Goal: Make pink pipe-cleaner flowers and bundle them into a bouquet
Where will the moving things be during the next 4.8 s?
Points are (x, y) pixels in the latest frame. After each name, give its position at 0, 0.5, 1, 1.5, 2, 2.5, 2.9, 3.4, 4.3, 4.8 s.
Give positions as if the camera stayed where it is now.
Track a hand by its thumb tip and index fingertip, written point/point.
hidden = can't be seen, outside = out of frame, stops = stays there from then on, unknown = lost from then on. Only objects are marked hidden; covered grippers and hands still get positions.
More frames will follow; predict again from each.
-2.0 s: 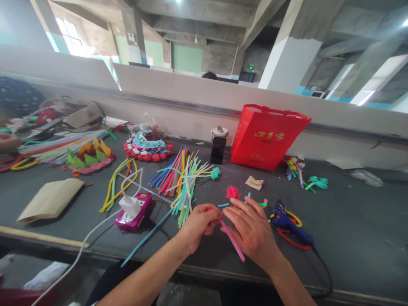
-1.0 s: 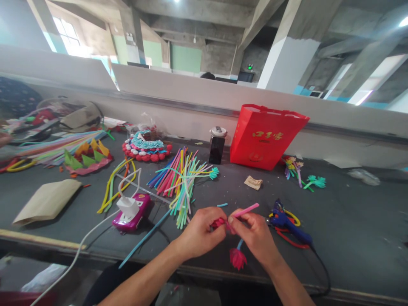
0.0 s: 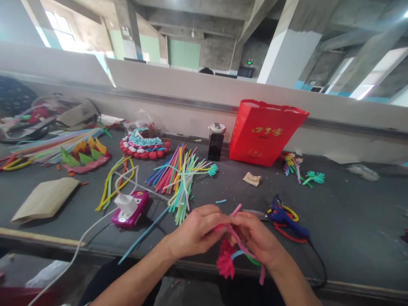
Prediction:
pink pipe-cleaner flower bunch: (231, 242) (222, 230) (224, 230) (222, 242) (223, 239) (223, 240) (226, 240) (232, 246) (223, 234) (223, 244)
left hand: (224, 228)/(234, 226) (219, 219)/(223, 221) (214, 221)/(215, 221) (212, 225)/(214, 225) (211, 230)/(213, 230) (214, 227)/(220, 233) (217, 227)/(221, 231) (221, 228)/(225, 229) (213, 225)/(214, 225) (210, 226)/(212, 224)
right hand: (229, 220)/(230, 230) (223, 224)/(224, 227) (222, 222)/(216, 217) (220, 231)/(212, 227) (222, 231)/(214, 227) (221, 221)/(223, 229) (223, 216)/(224, 227) (223, 221)/(225, 227) (223, 229)/(214, 209) (222, 231)/(210, 225)

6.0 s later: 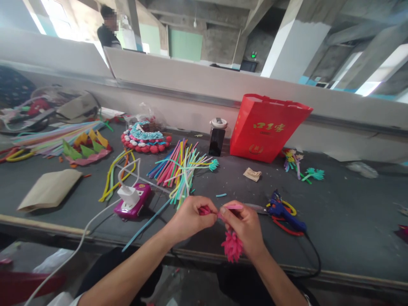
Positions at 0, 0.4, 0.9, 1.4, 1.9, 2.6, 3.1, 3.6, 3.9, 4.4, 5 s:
pink pipe-cleaner flower bunch: (231, 238) (230, 235) (242, 241) (222, 229) (220, 232) (221, 241) (234, 239) (230, 230) (232, 232) (227, 233) (235, 238)
left hand: (216, 218)/(217, 220) (217, 216)/(221, 218) (220, 219)/(225, 219) (212, 214)/(214, 218) (212, 219)/(212, 222) (214, 219)/(214, 221) (220, 222)/(220, 223) (219, 215)/(222, 222) (222, 217)/(223, 221) (222, 217)/(220, 222) (224, 218)/(228, 218)
right hand: (221, 209)/(223, 215) (222, 209)/(224, 216) (223, 213)/(227, 218) (222, 217)/(221, 205) (220, 226)/(212, 212) (222, 229)/(211, 228) (227, 228)/(219, 222) (225, 211)/(226, 217) (226, 215)/(226, 218) (227, 215)/(225, 216) (226, 219)/(230, 229)

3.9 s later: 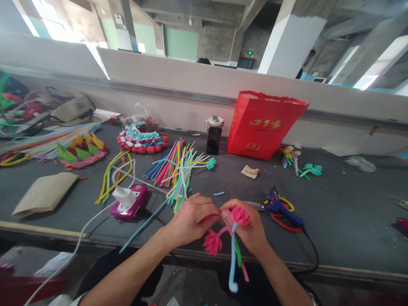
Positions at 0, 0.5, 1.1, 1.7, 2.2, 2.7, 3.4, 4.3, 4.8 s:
pink pipe-cleaner flower bunch: (228, 230) (224, 231) (231, 237) (224, 232) (221, 233) (221, 229) (226, 237) (235, 242) (239, 239)
right hand: (222, 214)/(222, 216) (223, 213)/(221, 214) (222, 217)/(227, 227) (224, 231)/(213, 216) (225, 234)/(214, 207) (217, 229)/(212, 223) (222, 215)/(221, 220) (221, 212)/(224, 222) (224, 212)/(225, 225)

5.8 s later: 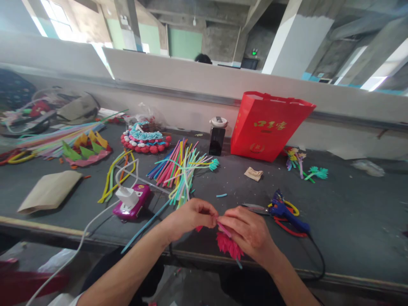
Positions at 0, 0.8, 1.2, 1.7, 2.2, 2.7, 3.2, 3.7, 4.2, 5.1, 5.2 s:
pink pipe-cleaner flower bunch: (227, 237) (238, 249) (246, 241) (243, 239) (234, 242) (226, 244) (236, 252) (241, 242) (239, 242) (227, 239) (227, 239)
left hand: (220, 225)/(219, 224) (218, 222)/(225, 230) (224, 220)/(227, 222) (220, 214)/(227, 214) (223, 223)/(223, 227) (218, 223)/(218, 225) (222, 223)/(225, 230) (222, 219)/(226, 219) (221, 217)/(225, 218) (224, 223)/(222, 223) (224, 223)/(222, 224)
right hand: (225, 228)/(217, 222) (224, 215)/(226, 223) (227, 213)/(228, 224) (230, 213)/(225, 201) (227, 224)/(222, 214) (223, 234)/(219, 224) (228, 217)/(229, 226) (226, 214)/(226, 224) (228, 223)/(224, 214) (225, 228)/(222, 223) (225, 227)/(222, 224)

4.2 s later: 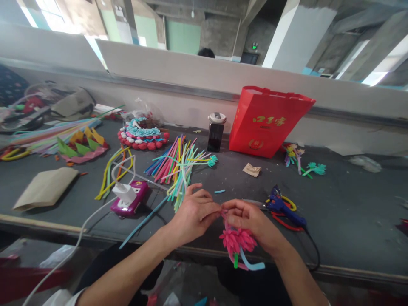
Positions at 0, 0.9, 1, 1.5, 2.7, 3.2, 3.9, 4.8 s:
pink pipe-cleaner flower bunch: (236, 236) (224, 234) (224, 234) (228, 245) (239, 234) (231, 237) (227, 242) (225, 241)
left hand: (218, 212)/(222, 214) (221, 218)/(219, 219) (221, 219)/(219, 219) (219, 223)/(219, 226) (218, 213)/(225, 214) (218, 216)/(222, 219) (221, 228)/(218, 230) (217, 221)/(220, 227)
right hand: (225, 219)/(221, 210) (222, 223)/(219, 219) (222, 223)/(220, 220) (222, 215)/(222, 222) (226, 211)/(223, 220) (224, 219)/(225, 227) (223, 230)/(225, 236) (223, 219)/(223, 223)

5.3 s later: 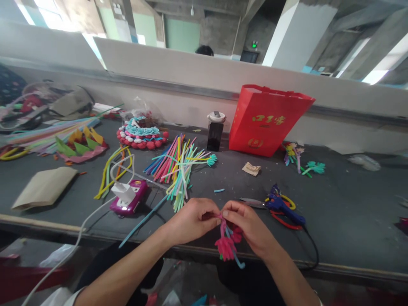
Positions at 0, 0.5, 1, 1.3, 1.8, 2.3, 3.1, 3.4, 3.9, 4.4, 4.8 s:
pink pipe-cleaner flower bunch: (227, 238) (229, 242) (230, 231) (228, 229) (226, 230) (223, 227) (224, 220) (224, 221) (206, 227) (214, 179) (214, 179)
left hand: (220, 218)/(220, 223) (219, 220)/(219, 227) (215, 210)/(220, 210) (213, 209)/(220, 207) (215, 209)/(220, 208) (215, 215)/(218, 218) (217, 211)/(215, 219) (218, 212)/(216, 221) (221, 223)/(220, 230) (207, 194)/(207, 203) (207, 194)/(206, 202)
right hand: (222, 212)/(225, 219) (220, 217)/(225, 224) (221, 211)/(222, 216) (220, 211)/(224, 217) (221, 213)/(226, 218) (223, 217)/(225, 223) (224, 211)/(221, 211) (224, 212)/(221, 214) (227, 217)/(218, 218) (284, 207)/(283, 198) (279, 207)/(279, 201)

